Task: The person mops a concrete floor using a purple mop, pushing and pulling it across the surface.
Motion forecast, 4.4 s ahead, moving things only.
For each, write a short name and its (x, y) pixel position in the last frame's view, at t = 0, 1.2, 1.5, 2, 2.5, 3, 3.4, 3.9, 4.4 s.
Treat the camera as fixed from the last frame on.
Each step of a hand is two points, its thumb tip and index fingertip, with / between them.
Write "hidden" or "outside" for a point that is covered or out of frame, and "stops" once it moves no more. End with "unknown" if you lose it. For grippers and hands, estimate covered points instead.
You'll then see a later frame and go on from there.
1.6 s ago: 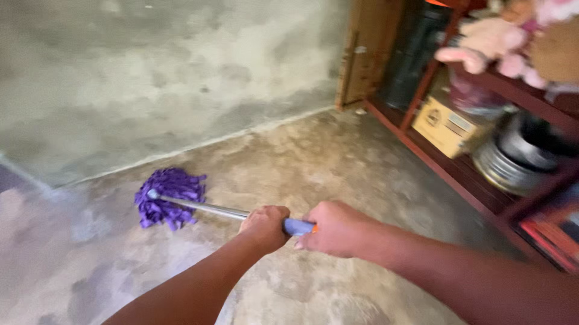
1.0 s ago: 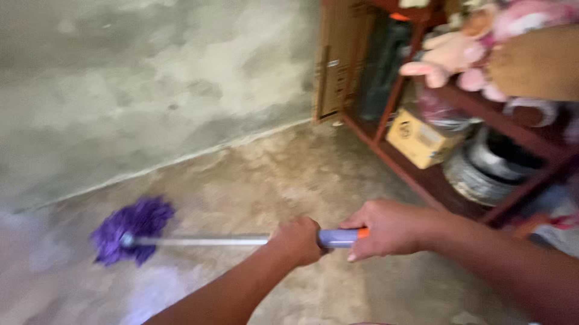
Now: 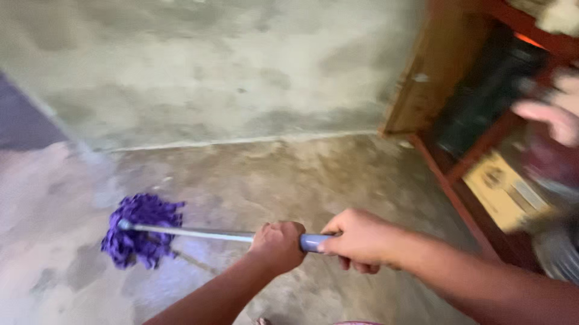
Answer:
purple mop with metal handle: (217, 235) (286, 164) (288, 154) (185, 151) (157, 137) (261, 85) (245, 90) (131, 122) (154, 91)
left hand: (304, 246)/(301, 239) (413, 143)/(392, 137) (396, 152)/(377, 144) (258, 161)/(250, 154) (228, 141)/(224, 136) (339, 58)/(326, 62) (316, 76)/(302, 81) (197, 119)/(190, 119) (219, 82)/(211, 86)
right hand: (324, 248)/(320, 249) (405, 127)/(414, 133) (381, 129)/(394, 143) (255, 151)/(259, 151) (224, 130)/(230, 137) (330, 49)/(332, 58) (304, 63)/(312, 72) (192, 109)/(203, 112) (214, 65)/(219, 65)

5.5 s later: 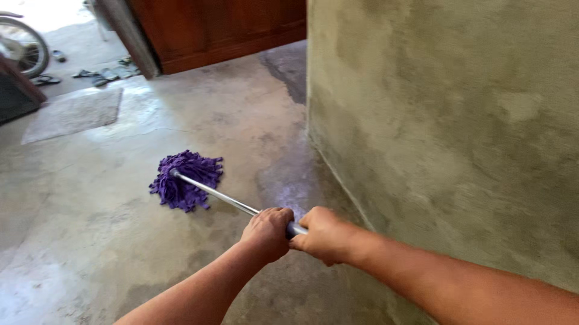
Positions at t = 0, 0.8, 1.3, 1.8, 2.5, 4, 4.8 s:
purple mop with metal handle: (229, 200) (382, 232) (372, 231) (219, 208) (375, 269) (322, 254) (262, 237)
left hand: (291, 236)/(289, 224) (524, 278)/(494, 252) (501, 273)/(474, 251) (281, 253)/(278, 241) outside/(517, 299) (468, 301)/(434, 277) (374, 268)/(357, 256)
right hand: (290, 242)/(300, 247) (570, 272)/(546, 263) (530, 263)/(521, 264) (285, 260)/(290, 262) outside/(573, 311) (490, 290)/(470, 283) (379, 254)/(386, 265)

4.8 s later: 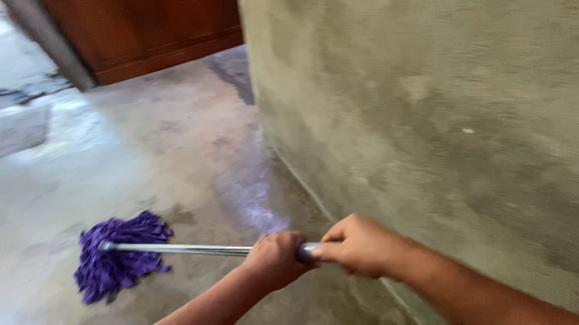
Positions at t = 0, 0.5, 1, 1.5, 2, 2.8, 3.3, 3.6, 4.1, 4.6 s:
purple mop with metal handle: (199, 249) (152, 247) (298, 262) (229, 266) (124, 266) (291, 275) (166, 262) (101, 268) (202, 282) (298, 279)
left hand: (317, 264)/(302, 254) (252, 275)/(243, 264) (469, 267)/(434, 249) (362, 275)/(345, 258) (232, 275)/(223, 270) (528, 264)/(486, 245) (288, 255)/(275, 249) (207, 274)/(200, 272) (352, 267)/(337, 255) (466, 266)/(433, 253)
right hand: (315, 250)/(326, 259) (250, 279)/(261, 286) (488, 238)/(480, 238) (372, 257)/(376, 261) (228, 278)/(242, 285) (560, 230)/(552, 229) (288, 248)/(297, 249) (199, 282)/(217, 285) (367, 256)/(367, 256) (496, 225)/(498, 229)

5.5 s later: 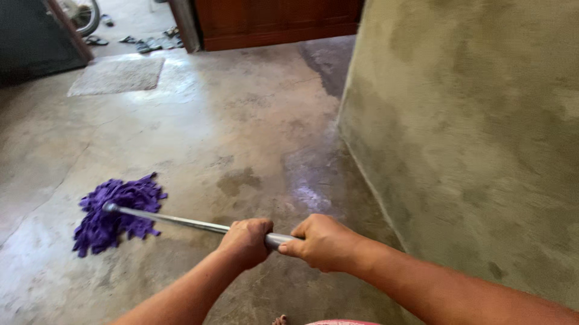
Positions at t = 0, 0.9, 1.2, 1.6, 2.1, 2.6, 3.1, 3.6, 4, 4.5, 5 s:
purple mop with metal handle: (188, 223) outside outside outside outside outside outside outside outside outside outside
left hand: (273, 241)/(267, 238) outside outside outside outside outside outside outside outside outside outside
right hand: (283, 249)/(295, 254) outside outside outside outside outside outside outside outside outside outside

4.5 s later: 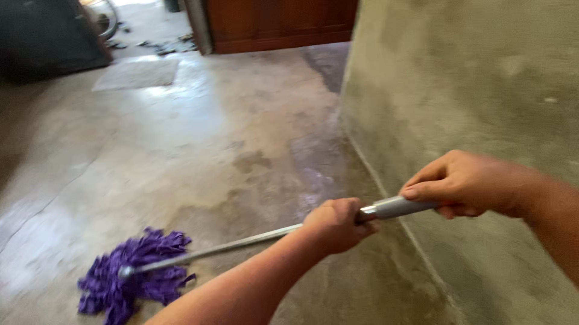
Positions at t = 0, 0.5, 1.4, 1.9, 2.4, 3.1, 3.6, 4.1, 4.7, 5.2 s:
purple mop with metal handle: (255, 239) (44, 260) (258, 264) (201, 278) outside (164, 299) (180, 296) outside outside (200, 276)
left hand: (377, 228)/(358, 221) (168, 247)/(161, 245) (407, 249)/(392, 234) (305, 266)/(294, 253) (113, 295)/(99, 280) (302, 286)/(287, 277) (284, 280)/(274, 265) outside (151, 300)/(145, 280) (288, 293)/(276, 277)
right hand: (401, 194)/(411, 201) (152, 242)/(174, 247) (456, 210)/(459, 210) (339, 219)/(357, 234) (84, 312)/(116, 296) (336, 262)/(341, 261) (313, 224)/(329, 243) outside (156, 302)/(180, 301) (341, 300)/(349, 298)

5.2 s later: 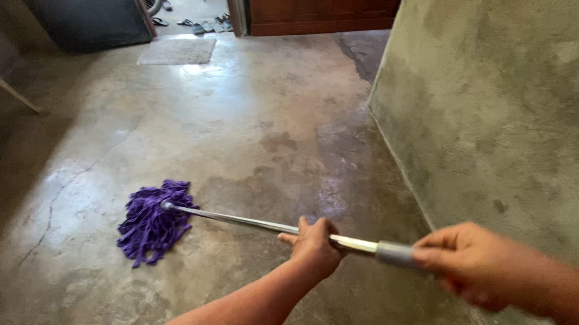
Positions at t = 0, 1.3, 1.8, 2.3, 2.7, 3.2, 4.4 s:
purple mop with metal handle: (267, 226) (207, 213) (325, 221) (175, 177) (139, 160) (231, 155) (79, 179)
left hand: (348, 253)/(334, 238) (318, 247)/(308, 226) (470, 252)/(449, 230) (284, 199)/(268, 193) (224, 184)/(215, 180) (328, 161)/(317, 155) (149, 195)/(145, 190)
right hand: (414, 258)/(417, 259) (313, 231)/(319, 250) (478, 225)/(479, 234) (266, 184)/(278, 197) (211, 174)/(220, 179) (336, 139)/(329, 144) (159, 171)/(164, 177)

